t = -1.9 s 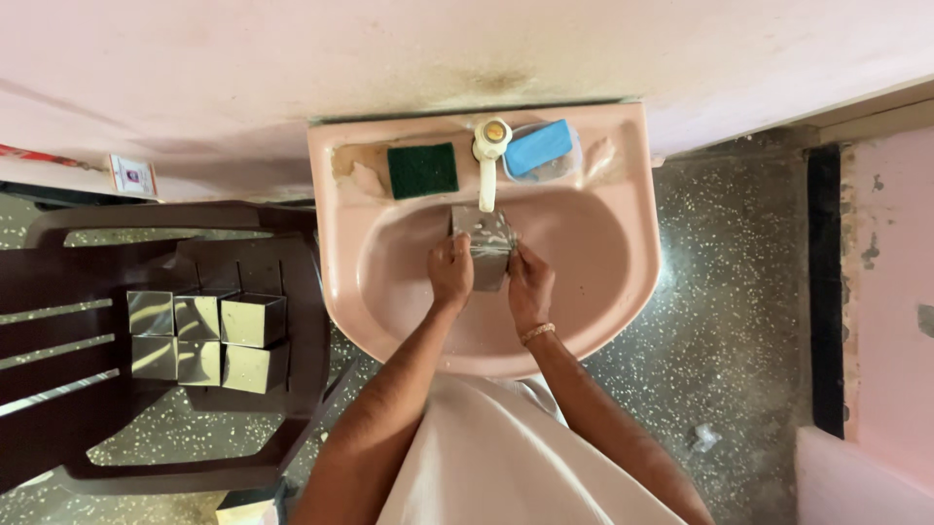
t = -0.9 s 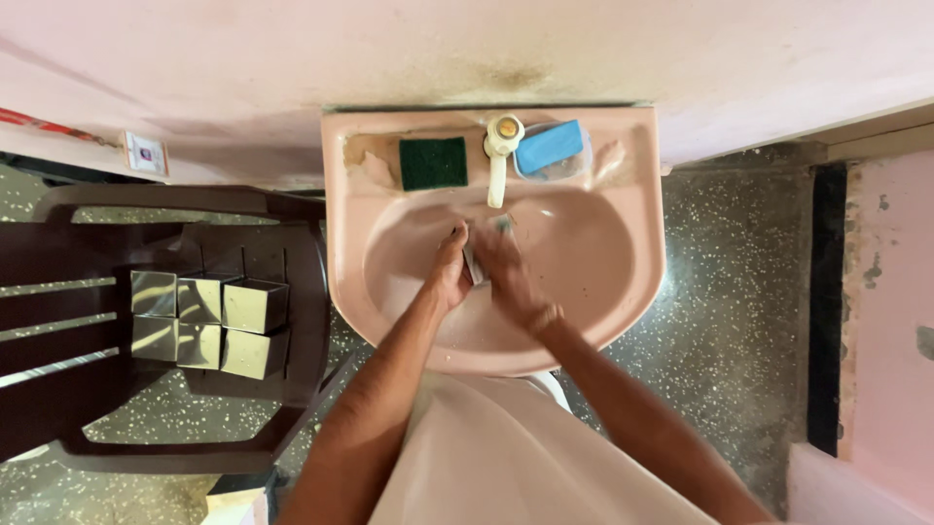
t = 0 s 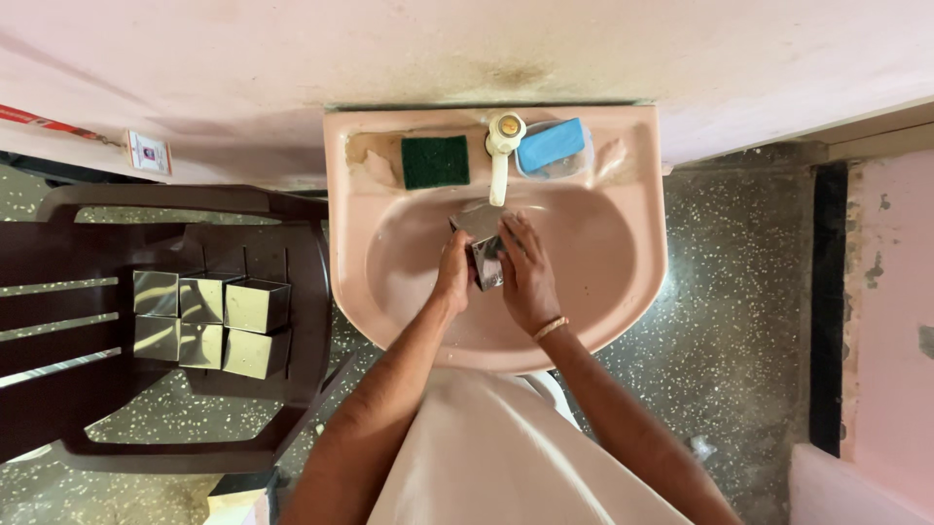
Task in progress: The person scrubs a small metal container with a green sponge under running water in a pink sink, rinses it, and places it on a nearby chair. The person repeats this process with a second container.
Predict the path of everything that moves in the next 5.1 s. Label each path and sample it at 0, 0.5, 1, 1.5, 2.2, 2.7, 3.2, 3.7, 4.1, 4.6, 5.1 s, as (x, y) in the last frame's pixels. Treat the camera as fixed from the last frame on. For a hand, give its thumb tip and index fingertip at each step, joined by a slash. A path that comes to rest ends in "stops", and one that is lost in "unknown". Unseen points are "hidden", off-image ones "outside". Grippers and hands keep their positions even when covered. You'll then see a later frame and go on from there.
small worn green scouring pad: (506, 233) (478, 278) (472, 259) (466, 240) (488, 236) (498, 270) (495, 248) (485, 239) (474, 275) (482, 274) (490, 296)
left hand: (466, 234)/(477, 237) (461, 228)/(472, 226) (458, 222)/(477, 231) (460, 221)/(477, 231) (458, 223)/(475, 223) (454, 222)/(468, 222) (454, 226)/(471, 223) (466, 230)/(480, 231) (457, 222)/(469, 232) (455, 224)/(466, 228) (447, 218)/(458, 222)
right hand: (503, 254)/(499, 222) (481, 304)/(478, 254) (453, 280)/(468, 218) (449, 280)/(470, 215) (477, 273)/(496, 220) (485, 308)/(498, 244) (505, 264)/(504, 219) (495, 245)/(491, 215) (473, 303)/(474, 251) (473, 303)/(482, 244) (515, 298)/(478, 267)

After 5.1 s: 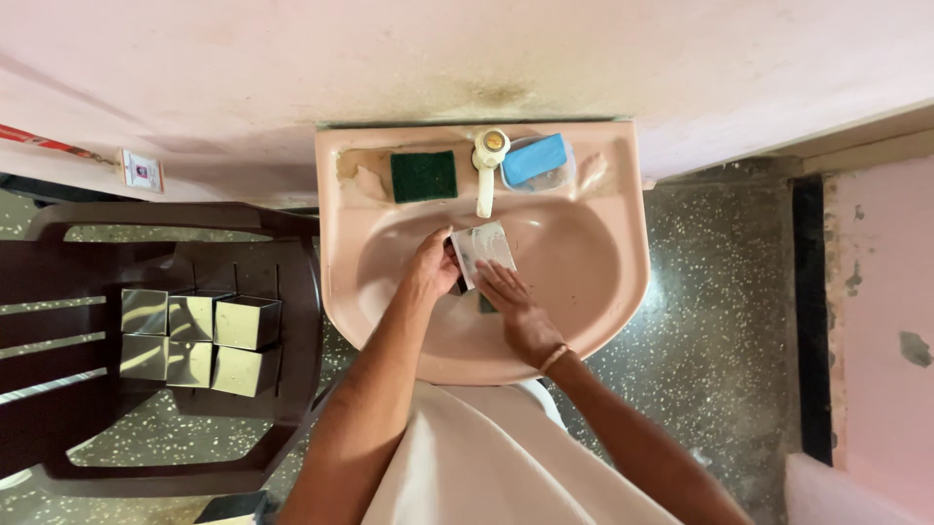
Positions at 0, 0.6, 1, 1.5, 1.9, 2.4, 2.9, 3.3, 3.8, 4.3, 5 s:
square steel container: (480, 255) (488, 257) (482, 255) (474, 255) (483, 265) (489, 260) (477, 266) (473, 268) (478, 266) (477, 266) (470, 283)
small worn green scouring pad: (487, 302) (472, 282) (471, 243) (479, 242) (529, 276) (482, 265) (486, 258) (488, 253) (492, 247) (505, 252) (490, 241)
left hand: (447, 229)/(457, 233) (457, 226)/(475, 239) (455, 227)/(470, 238) (448, 229)/(471, 228) (472, 262)/(467, 238) (458, 232)/(469, 235) (455, 241)/(469, 240) (460, 241)/(472, 242) (456, 240)/(469, 240) (452, 239)/(471, 238) (457, 248)/(466, 264)
right hand: (512, 304)/(476, 274) (473, 311)/(475, 259) (459, 265)/(481, 223) (468, 266)/(488, 218) (538, 270)/(529, 252) (476, 301)/(469, 264) (471, 272)/(459, 253) (478, 269)/(471, 253) (494, 261)/(480, 242) (509, 256)/(502, 236) (482, 272)/(462, 248)

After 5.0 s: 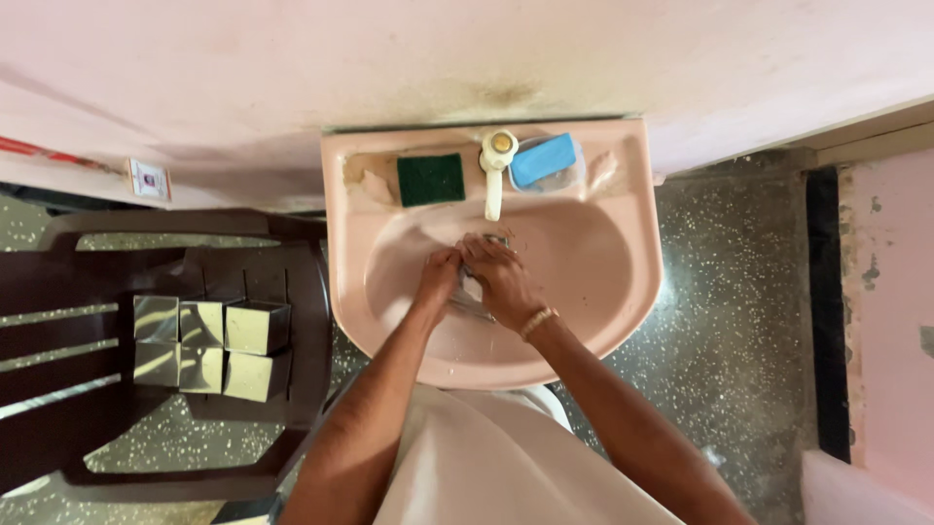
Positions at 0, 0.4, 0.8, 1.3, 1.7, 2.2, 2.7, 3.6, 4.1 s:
square steel container: (473, 284) (471, 272) (463, 259) (479, 269) (474, 271) (479, 264) (483, 260) (483, 254) (493, 263)
small worn green scouring pad: (492, 242) (504, 261) (493, 249) (511, 267) (519, 257) (484, 273) (483, 261) (482, 262) (540, 248)
left hand: (458, 249)/(468, 265) (437, 242)/(450, 259) (429, 245)/(444, 245) (455, 236)/(455, 265) (506, 309)/(489, 297) (456, 303)/(453, 301) (456, 303)/(462, 301) (490, 301)/(466, 266) (504, 161)/(506, 146)
right hand: (485, 273)/(464, 250) (495, 257)/(492, 237) (498, 251)/(487, 233) (517, 252)/(512, 248) (527, 243)/(522, 239) (496, 272)/(490, 261) (475, 285)/(477, 286) (486, 262)/(487, 256) (545, 231)/(533, 237)

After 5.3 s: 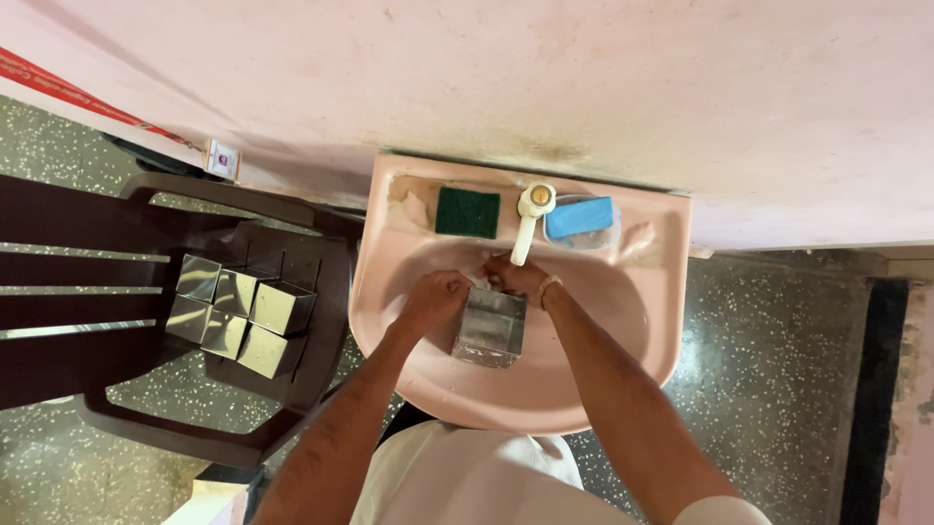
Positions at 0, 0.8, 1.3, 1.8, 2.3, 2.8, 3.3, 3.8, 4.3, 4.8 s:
square steel container: (490, 324) (496, 326) (497, 327) (495, 325) (497, 327) (494, 325) (497, 327) (502, 304) (501, 303) (510, 317)
small worn green scouring pad: (495, 279) (503, 278) (510, 275) (503, 273) (504, 274) (509, 275) (506, 276) (540, 280) (659, 282) (657, 292)
left hand: (466, 282)/(469, 285) (476, 302)/(475, 291) (472, 308)/(475, 292) (474, 310)/(472, 294) (473, 309)/(474, 293) (473, 308)/(474, 293) (476, 308)/(476, 291) (483, 281)/(484, 272) (533, 270)/(529, 271) (534, 277)/(538, 280)
right hand: (485, 257)/(485, 280) (501, 268)/(485, 267) (499, 271)/(494, 264) (509, 270)/(488, 263) (498, 257)/(494, 269) (506, 270)/(491, 262) (496, 255)/(492, 266) (538, 281)/(530, 272) (657, 295)/(648, 271) (524, 356)/(524, 345)

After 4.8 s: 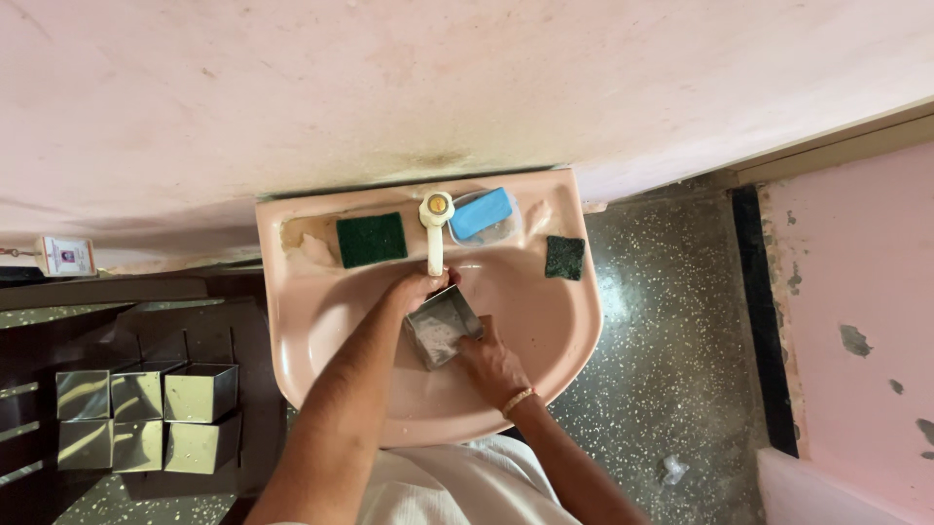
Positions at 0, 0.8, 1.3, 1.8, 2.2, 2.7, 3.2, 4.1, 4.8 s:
square steel container: (442, 325) (474, 332) (487, 316) (475, 309) (467, 307) (434, 308) (436, 306) (431, 308) (444, 301)
left hand: (454, 277)/(459, 280) (452, 264)/(456, 273) (431, 268)/(442, 276) (443, 283)/(439, 286) (433, 285)/(432, 283) (420, 288)/(420, 289) (422, 289)/(414, 284) (416, 286)/(410, 283) (400, 287)/(411, 290)
right hand: (465, 359)/(461, 349) (493, 326)/(507, 342) (506, 300)/(523, 324) (496, 290)/(504, 308) (486, 288)/(499, 311) (463, 294)/(461, 317) (464, 288)/(460, 292) (443, 277)/(443, 291) (465, 280)/(456, 285)

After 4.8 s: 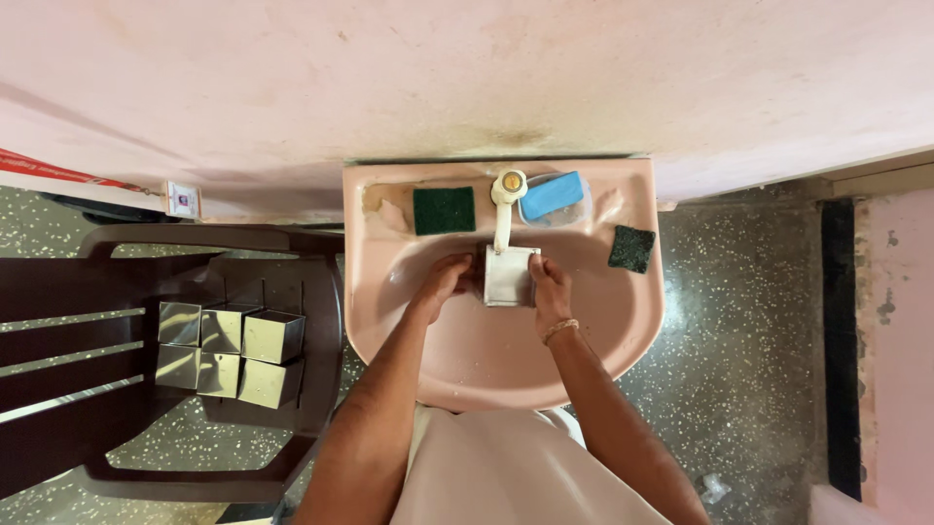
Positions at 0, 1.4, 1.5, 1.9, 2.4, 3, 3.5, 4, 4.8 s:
square steel container: (509, 276) (489, 268) (495, 266) (502, 280) (487, 278) (505, 279) (494, 282) (488, 277) (489, 289)
left hand: (468, 256)/(478, 261) (466, 259)/(465, 276) (468, 256)/(471, 274) (475, 248)/(487, 266) (464, 263)/(465, 271) (485, 256)/(483, 257) (475, 263)/(470, 264) (481, 285)/(458, 248) (490, 285)/(469, 249)
right hand: (533, 258)/(523, 262) (516, 242)/(506, 262) (524, 243)/(520, 250) (527, 250)/(527, 255) (505, 245)/(496, 254) (532, 247)/(518, 257) (510, 250)/(505, 245) (506, 269)/(510, 244) (500, 279)/(494, 263)

